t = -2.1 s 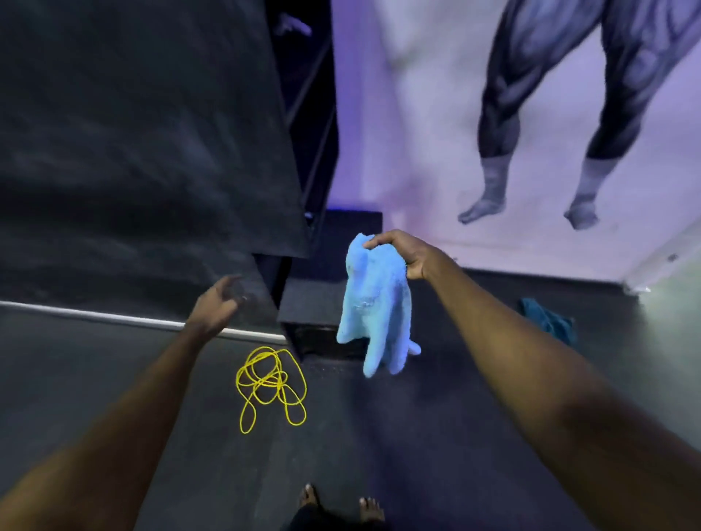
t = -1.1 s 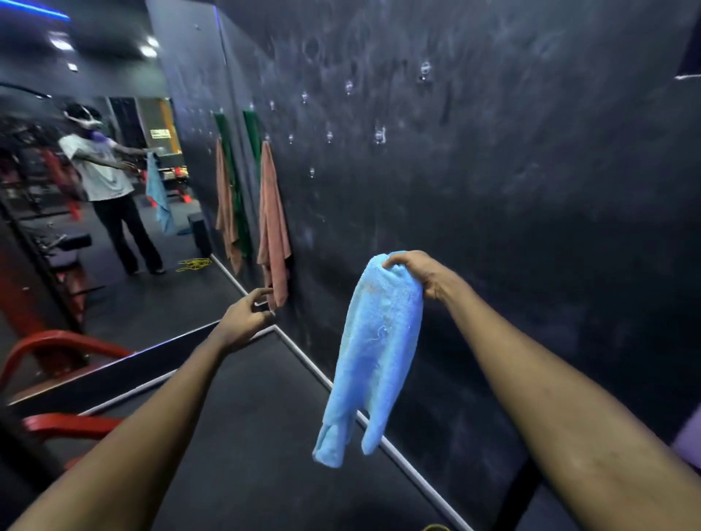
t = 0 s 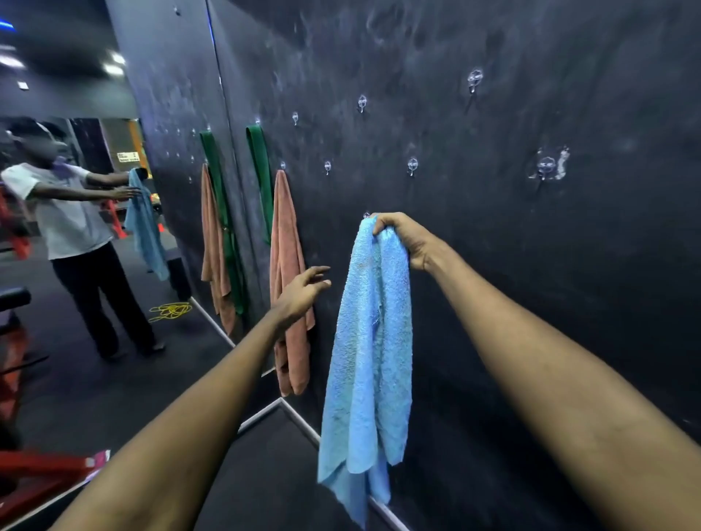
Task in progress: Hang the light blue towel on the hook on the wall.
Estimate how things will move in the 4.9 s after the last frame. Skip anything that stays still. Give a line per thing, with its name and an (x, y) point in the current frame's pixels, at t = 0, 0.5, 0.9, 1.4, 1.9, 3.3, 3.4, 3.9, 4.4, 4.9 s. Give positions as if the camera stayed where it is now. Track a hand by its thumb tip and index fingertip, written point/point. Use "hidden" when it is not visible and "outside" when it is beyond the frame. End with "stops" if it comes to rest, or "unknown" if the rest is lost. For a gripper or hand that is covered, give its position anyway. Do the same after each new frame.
light blue towel: (368, 361) (343, 277) (328, 271) (346, 290) (349, 278) (319, 251) (316, 243) (310, 239) (317, 246) (320, 256)
left hand: (330, 282)/(335, 269) (324, 222)/(333, 225) (328, 205)/(320, 201) (330, 210)/(330, 209) (338, 200)/(334, 210) (312, 197)/(311, 199) (308, 175)/(306, 175) (313, 172)/(311, 172) (307, 169)/(304, 171) (317, 183)/(318, 183)
right hand: (373, 235)/(371, 232) (349, 193)/(346, 195) (338, 221)/(336, 227) (366, 204)/(367, 206) (344, 211)/(347, 224) (332, 169)/(334, 173) (333, 160)/(333, 169) (333, 166)/(329, 170) (329, 165)/(336, 174) (327, 189)/(330, 187)

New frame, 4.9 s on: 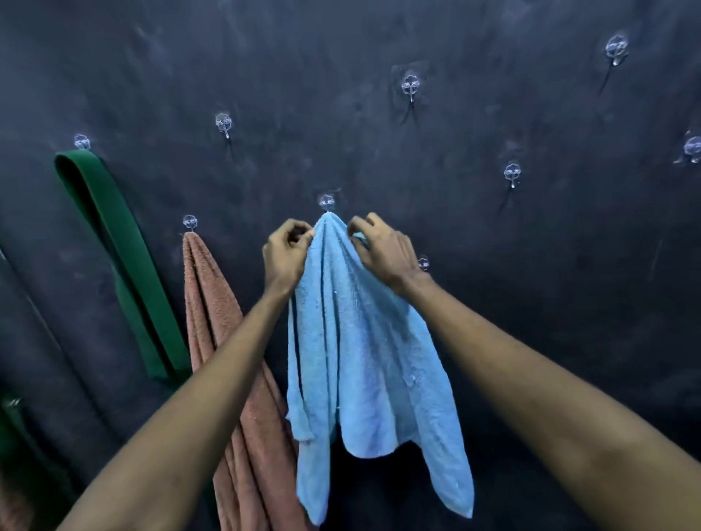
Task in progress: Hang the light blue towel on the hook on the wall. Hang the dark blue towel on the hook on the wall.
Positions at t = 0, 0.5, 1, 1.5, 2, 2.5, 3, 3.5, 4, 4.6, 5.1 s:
light blue towel: (361, 356) (346, 367) (356, 381) stops
left hand: (314, 234)/(314, 234) (327, 252)/(326, 242) (331, 319)/(335, 310) (578, 425)/(581, 390) outside outside outside outside outside outside outside
right hand: (353, 238)/(354, 235) (333, 243)/(332, 239) (438, 305)/(427, 297) outside unknown

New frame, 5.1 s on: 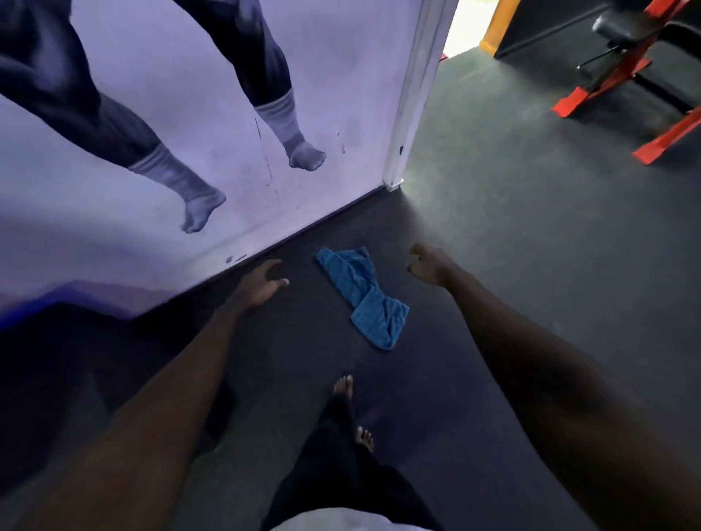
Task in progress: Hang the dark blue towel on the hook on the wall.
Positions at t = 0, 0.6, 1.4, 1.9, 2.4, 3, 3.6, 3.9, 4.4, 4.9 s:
dark blue towel: (365, 296) (365, 296) (359, 286) (339, 268) (267, 308) outside hidden hidden hidden hidden
left hand: (292, 282)/(283, 264) (328, 289)/(321, 282) (343, 324)/(334, 318) (297, 299)/(280, 294) (178, 444)/(127, 438) unknown
right hand: (412, 264)/(414, 254) (387, 270)/(384, 265) (371, 298)/(369, 296) (331, 242)/(327, 241) (185, 305)/(174, 310) outside unknown

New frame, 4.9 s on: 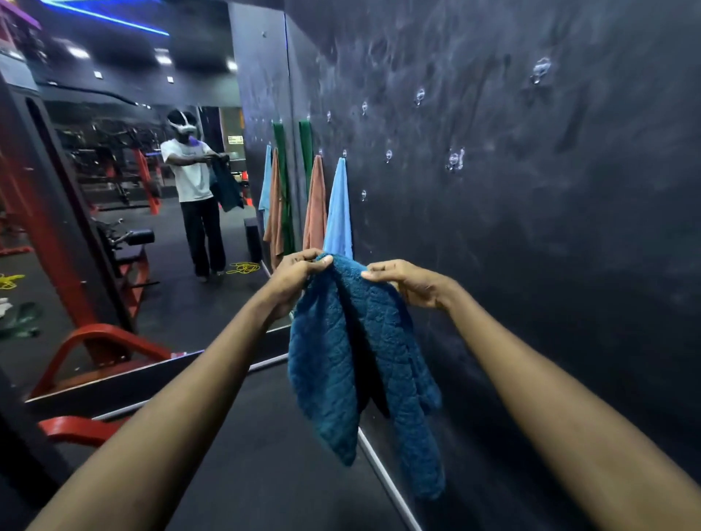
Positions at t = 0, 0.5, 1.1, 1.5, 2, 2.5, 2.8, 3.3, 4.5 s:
dark blue towel: (359, 356) (325, 289) (342, 235) (339, 203) (321, 191) (315, 179) (313, 171) (311, 181) (300, 175)
left hand: (332, 265)/(336, 268) (320, 222)/(322, 222) (334, 180)/(335, 180) (334, 136)/(335, 137) (320, 120)/(320, 120) (314, 118)/(314, 118) (323, 111)/(323, 109) (324, 126)/(326, 126) (315, 189)/(323, 185)
right hand: (363, 279)/(357, 287) (352, 221)/(354, 214) (354, 186)/(351, 187) (346, 140)/(345, 141) (327, 127)/(330, 127) (322, 117)/(325, 115) (328, 114)/(329, 110) (329, 129)/(332, 126) (330, 189)/(334, 191)

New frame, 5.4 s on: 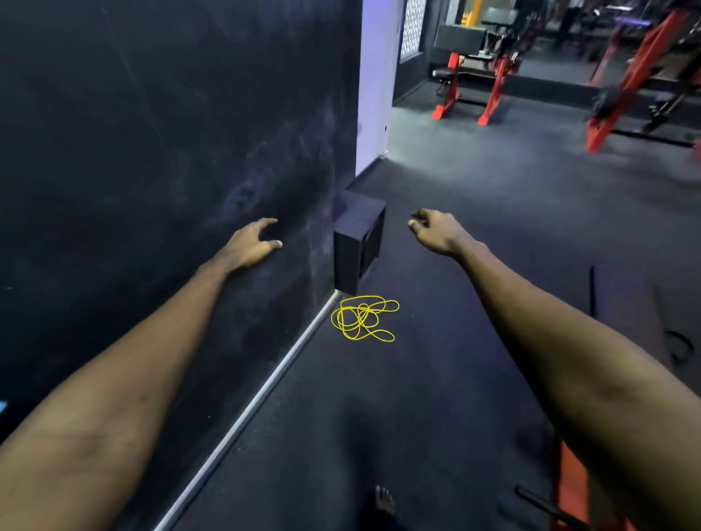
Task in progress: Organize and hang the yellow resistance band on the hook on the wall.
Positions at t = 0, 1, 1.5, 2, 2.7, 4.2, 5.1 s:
yellow resistance band: (359, 315) (359, 315) (359, 315) (359, 315) (373, 297) (376, 304) (353, 241)
left hand: (280, 244)/(275, 220) (344, 261)/(342, 257) (355, 305)/(352, 302) (344, 335)/(342, 331) (352, 323)/(350, 320) (365, 316)/(365, 319) (332, 246)/(337, 251)
right hand: (413, 224)/(416, 219) (401, 255)/(402, 259) (392, 298)/(392, 302) (370, 331)/(370, 324) (387, 281)/(387, 286) (398, 301)/(398, 304) (373, 219)/(375, 225)

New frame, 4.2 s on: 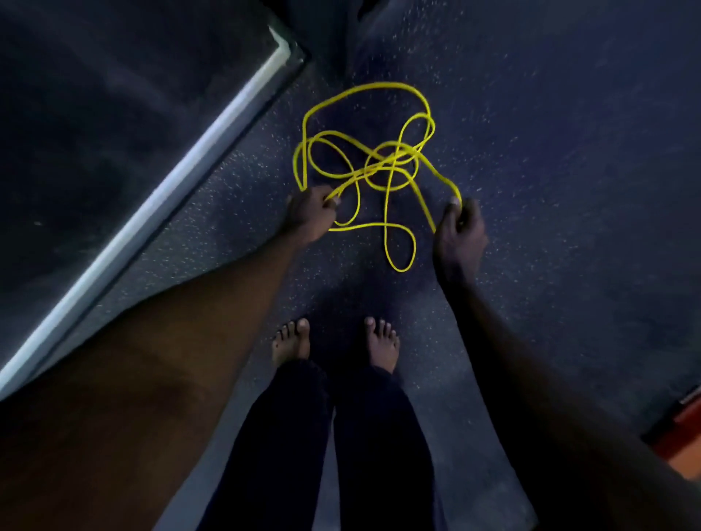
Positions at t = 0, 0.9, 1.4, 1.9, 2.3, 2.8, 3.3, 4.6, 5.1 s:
yellow resistance band: (383, 166) hidden hidden hidden hidden hidden hidden (194, 298) (246, 276)
yellow resistance band: (356, 192) (356, 192) (356, 192) (356, 192) (356, 192) (356, 192) (356, 192) (356, 192) (360, 170)

